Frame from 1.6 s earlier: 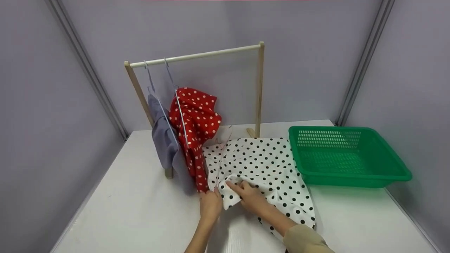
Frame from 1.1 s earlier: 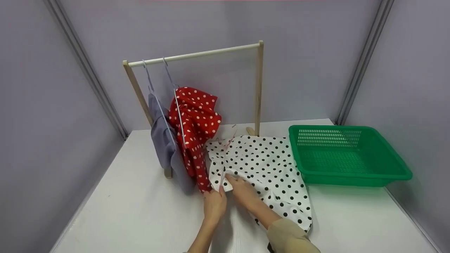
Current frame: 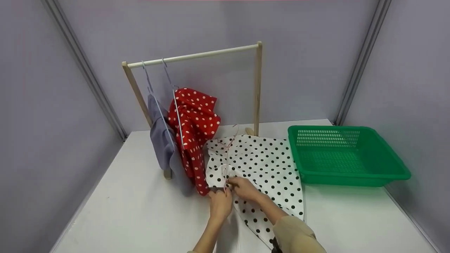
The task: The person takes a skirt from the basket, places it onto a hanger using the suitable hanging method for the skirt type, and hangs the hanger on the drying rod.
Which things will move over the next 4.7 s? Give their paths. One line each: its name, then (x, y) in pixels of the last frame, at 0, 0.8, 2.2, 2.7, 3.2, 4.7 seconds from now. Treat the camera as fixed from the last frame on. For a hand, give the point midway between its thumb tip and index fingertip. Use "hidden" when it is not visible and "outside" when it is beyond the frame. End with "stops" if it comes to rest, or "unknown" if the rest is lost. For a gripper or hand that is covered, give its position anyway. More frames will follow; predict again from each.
white skirt with black polka dots: (260, 172) (259, 174) (260, 174) (260, 172) (257, 171) (251, 171)
pink clothes hanger: (228, 155) (227, 153) (237, 151) (246, 150) (254, 148) (237, 148)
left hand: (225, 194) (230, 199) (209, 181) (207, 181) (204, 185) (233, 198)
right hand: (228, 184) (226, 185) (238, 179) (246, 175) (255, 172) (249, 170)

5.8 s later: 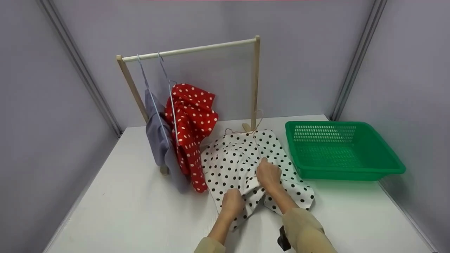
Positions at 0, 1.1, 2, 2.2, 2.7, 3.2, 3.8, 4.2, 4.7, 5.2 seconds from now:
pink clothes hanger: (256, 143) (245, 146) (240, 152) stops
left hand: (239, 202) (256, 184) (251, 188) (249, 188) (247, 189) stops
right hand: (262, 166) (252, 170) (277, 185) (280, 173) (271, 174) (256, 194) (261, 185) (268, 189) stops

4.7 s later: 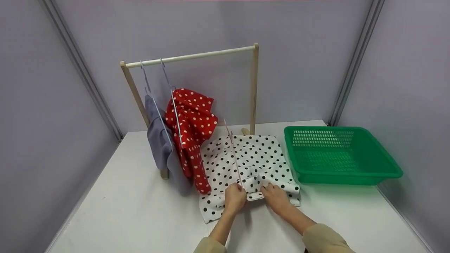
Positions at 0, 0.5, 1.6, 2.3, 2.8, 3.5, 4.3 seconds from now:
white skirt with black polka dots: (247, 171) (248, 172) (247, 173) (246, 173) (246, 175) (245, 169) (240, 146)
pink clothes hanger: (235, 156) (236, 156) (237, 158) (234, 156) (235, 153) (229, 137) (220, 101)
left hand: (241, 192) (242, 193) (242, 195) (239, 186) (238, 182) (232, 167) (223, 134)
right hand: (265, 192) (267, 189) (262, 196) (264, 198) (286, 172) (312, 172) (314, 173)

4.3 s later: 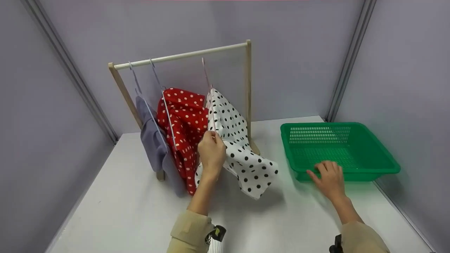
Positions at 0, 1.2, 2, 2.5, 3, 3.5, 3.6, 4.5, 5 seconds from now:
white skirt with black polka dots: (234, 145) (225, 126) (215, 132) (216, 133) (216, 133) (216, 133) (216, 133) (210, 129) (204, 132)
pink clothes hanger: (212, 100) (192, 82) (185, 91) stops
left hand: (216, 134) (202, 110) (195, 121) (195, 122) (195, 123) (197, 123) (199, 123) (235, 144) (225, 158)

